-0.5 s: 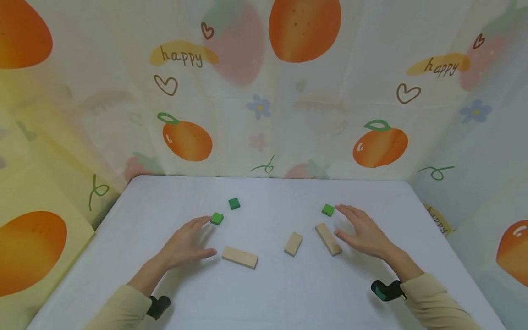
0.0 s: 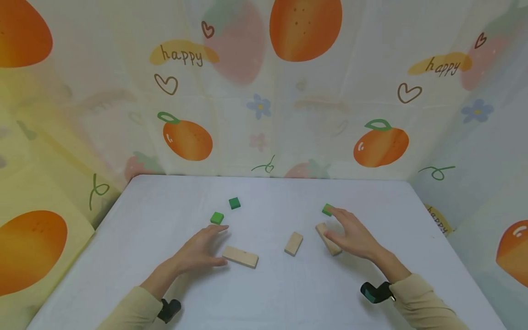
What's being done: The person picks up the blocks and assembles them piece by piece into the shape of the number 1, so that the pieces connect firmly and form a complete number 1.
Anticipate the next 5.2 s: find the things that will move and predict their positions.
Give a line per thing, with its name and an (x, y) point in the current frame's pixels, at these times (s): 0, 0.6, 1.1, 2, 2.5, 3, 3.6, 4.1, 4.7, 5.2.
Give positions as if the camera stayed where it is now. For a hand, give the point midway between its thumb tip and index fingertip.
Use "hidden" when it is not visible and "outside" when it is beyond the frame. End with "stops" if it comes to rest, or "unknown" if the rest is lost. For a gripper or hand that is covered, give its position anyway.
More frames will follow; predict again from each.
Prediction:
long wooden block: (240, 257) (240, 257) (240, 256) (241, 255) (244, 254) (247, 259) (252, 265) (256, 270) (269, 280) (279, 286)
left hand: (223, 244) (229, 250) (228, 252) (228, 254) (230, 253) (232, 257) (237, 264) (240, 268) (255, 280) (265, 285)
right hand: (320, 220) (307, 226) (302, 229) (294, 237) (292, 240) (291, 242) (290, 243) (289, 241) stops

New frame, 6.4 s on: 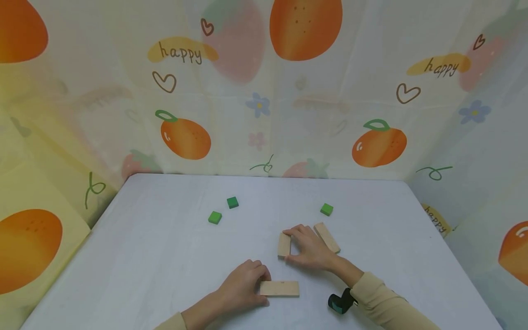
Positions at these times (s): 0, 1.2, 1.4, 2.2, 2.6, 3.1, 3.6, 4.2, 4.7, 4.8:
short wooden block: (285, 245) (280, 263) (280, 265) stops
right hand: (279, 245) (275, 262) (274, 264) (274, 266) (274, 266) (275, 264) (281, 250) (302, 235) (317, 231) (319, 232)

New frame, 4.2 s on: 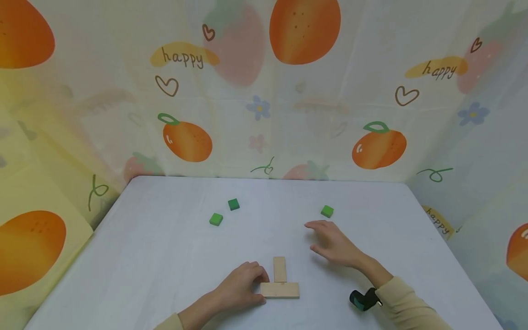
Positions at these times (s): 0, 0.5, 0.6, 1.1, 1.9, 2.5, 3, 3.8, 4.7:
right hand: (303, 236) (317, 232) (319, 234) (322, 240) (319, 241) (319, 242) (317, 240) (317, 239) (313, 235)

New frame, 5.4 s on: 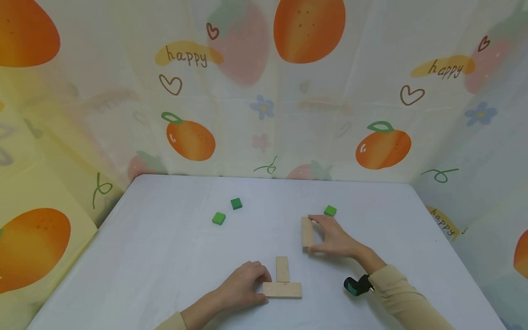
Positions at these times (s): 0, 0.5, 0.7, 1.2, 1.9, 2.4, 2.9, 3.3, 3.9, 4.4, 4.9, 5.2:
long wooden block: (308, 234) (294, 236) (290, 237) (283, 238) stops
right hand: (303, 231) (289, 234) (284, 235) (279, 237) (277, 238) (277, 238) (277, 237) (277, 237) (278, 235) (284, 228) (297, 217) (306, 211)

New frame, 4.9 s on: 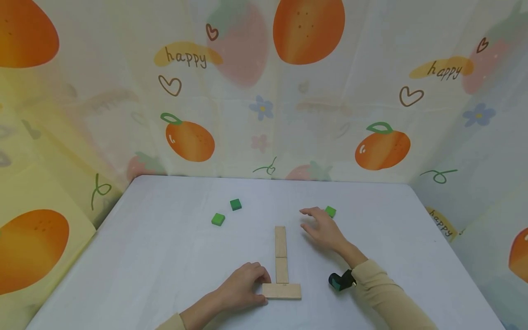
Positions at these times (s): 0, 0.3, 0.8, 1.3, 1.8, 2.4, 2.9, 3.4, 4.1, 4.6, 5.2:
small light green block: (330, 212) (330, 212) (330, 212) (330, 212) (330, 212) (329, 212) (330, 212) (328, 210) (316, 209) (305, 210) (296, 212)
right hand: (296, 218) (305, 212) (317, 208) (323, 208) (326, 210) (326, 212) (326, 212) (325, 210) (313, 209) (302, 209) (292, 212)

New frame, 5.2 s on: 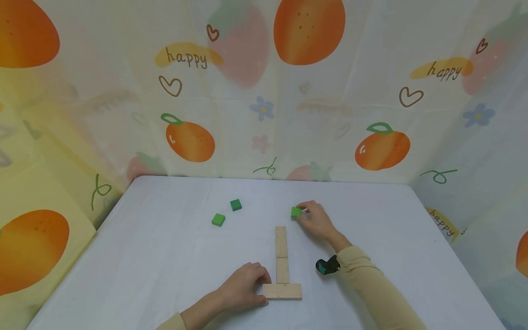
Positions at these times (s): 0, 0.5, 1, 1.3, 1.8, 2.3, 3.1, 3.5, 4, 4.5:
small light green block: (296, 213) (290, 216) (286, 219) stops
right hand: (293, 212) (287, 215) (283, 217) stops

